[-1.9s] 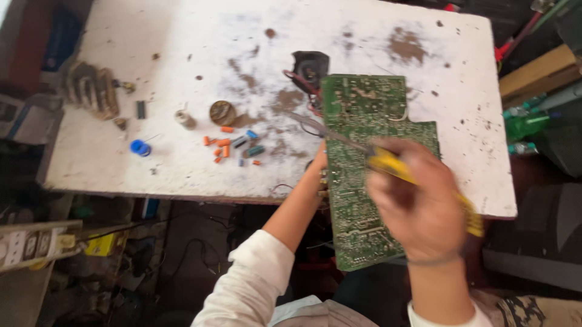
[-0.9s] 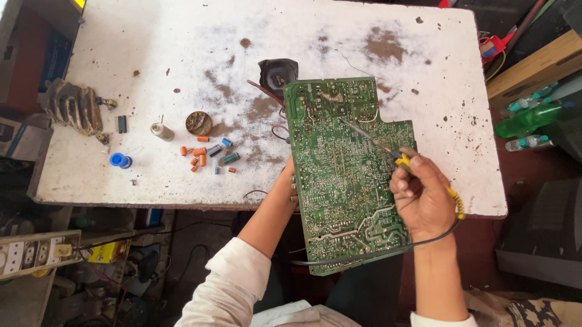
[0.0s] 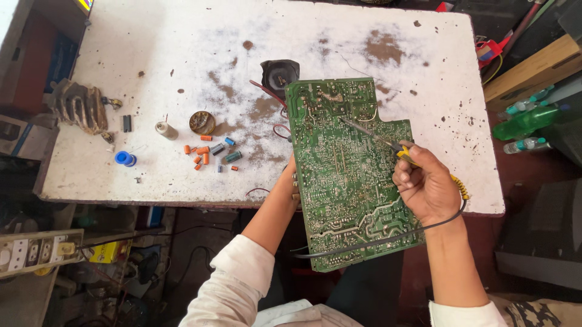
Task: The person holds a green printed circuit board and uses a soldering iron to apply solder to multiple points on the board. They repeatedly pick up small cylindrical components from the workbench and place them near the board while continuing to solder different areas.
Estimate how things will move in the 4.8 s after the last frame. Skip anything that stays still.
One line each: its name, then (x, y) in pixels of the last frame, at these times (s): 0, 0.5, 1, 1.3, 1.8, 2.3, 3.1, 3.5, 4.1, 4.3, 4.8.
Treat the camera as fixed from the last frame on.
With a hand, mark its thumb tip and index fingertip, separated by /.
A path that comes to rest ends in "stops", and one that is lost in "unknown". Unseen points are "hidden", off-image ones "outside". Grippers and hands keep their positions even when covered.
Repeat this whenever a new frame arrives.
yellow-handled soldering iron: (403, 152) (402, 155) (401, 155) (407, 158) (401, 164) (377, 181) (358, 193) (358, 192) (390, 176) (389, 172) (390, 170)
right hand: (417, 149)/(405, 146) (414, 155)/(405, 149) (415, 154)/(405, 149) (424, 156)/(410, 152) (413, 165)/(406, 156) (377, 187)/(379, 171) (351, 203)/(350, 187) (351, 204)/(351, 188) (397, 183)/(393, 168) (400, 177)/(393, 165) (405, 171)/(393, 163)

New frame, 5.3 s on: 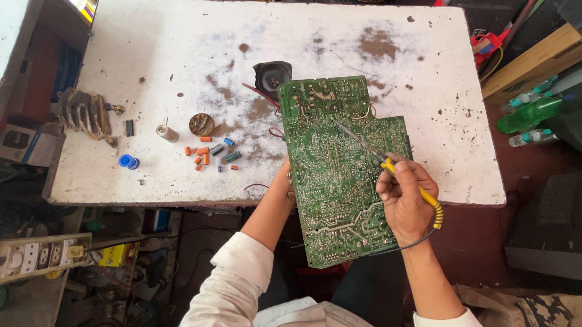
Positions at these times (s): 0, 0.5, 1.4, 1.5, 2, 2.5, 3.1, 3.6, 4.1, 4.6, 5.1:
large green printed circuit board: (344, 171) (343, 171) (344, 172) (347, 170) (364, 154) (358, 153) (355, 153) (372, 146) (467, 136) (472, 137) (469, 141)
yellow-handled soldering iron: (388, 164) (376, 172) (377, 185) (384, 199) (387, 221) (396, 209) (391, 208) (450, 210) (546, 231) (545, 233) (552, 236)
orange cylindrical capacitor: hidden hidden hidden hidden hidden (225, 137) (216, 137) (208, 142) (198, 147) stops
left hand: (313, 130)/(333, 135) (315, 132)/(332, 136) (316, 132)/(335, 137) (318, 132)/(336, 137) (327, 117)/(337, 119) (230, 133)/(234, 125) (217, 134)/(223, 124) (228, 140)/(230, 119) (366, 182)/(378, 159) (382, 164)/(392, 142) (390, 165)/(404, 141)
right hand: (402, 166)/(391, 159) (379, 177)/(380, 163) (374, 195)/(378, 179) (369, 219)/(371, 203) (345, 245)/(368, 228) (349, 232)/(377, 219) (345, 232)/(371, 217) (406, 233)/(431, 216) (548, 237)/(532, 229) (558, 235)/(544, 222) (564, 239)/(545, 233)

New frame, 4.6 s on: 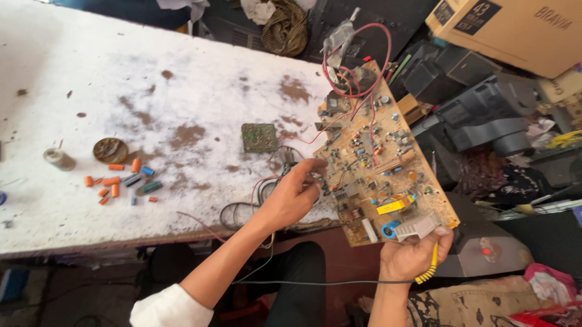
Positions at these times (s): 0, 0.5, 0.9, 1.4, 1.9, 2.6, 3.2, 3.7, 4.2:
large green printed circuit board: (382, 162) (379, 165) (377, 168) (364, 165) (280, 187) (279, 194) stops
yellow-handled soldering iron: (436, 232) (440, 234) (429, 234) (416, 227) (298, 256) (303, 219) (307, 190) (299, 188) (298, 192)
left hand: (318, 185)/(325, 165) (326, 185)/(335, 165) (336, 159)/(346, 131) (330, 127)/(330, 105) (236, 153)/(234, 135) (233, 157)/(231, 144) stops
right hand: (445, 231)/(434, 224) (447, 235)/(434, 233) (434, 238)/(420, 238) (405, 245)/(399, 228) (257, 281)/(282, 261) (420, 315)/(405, 304) (320, 192)/(315, 187) (312, 186)/(306, 186) (310, 189)/(304, 191)

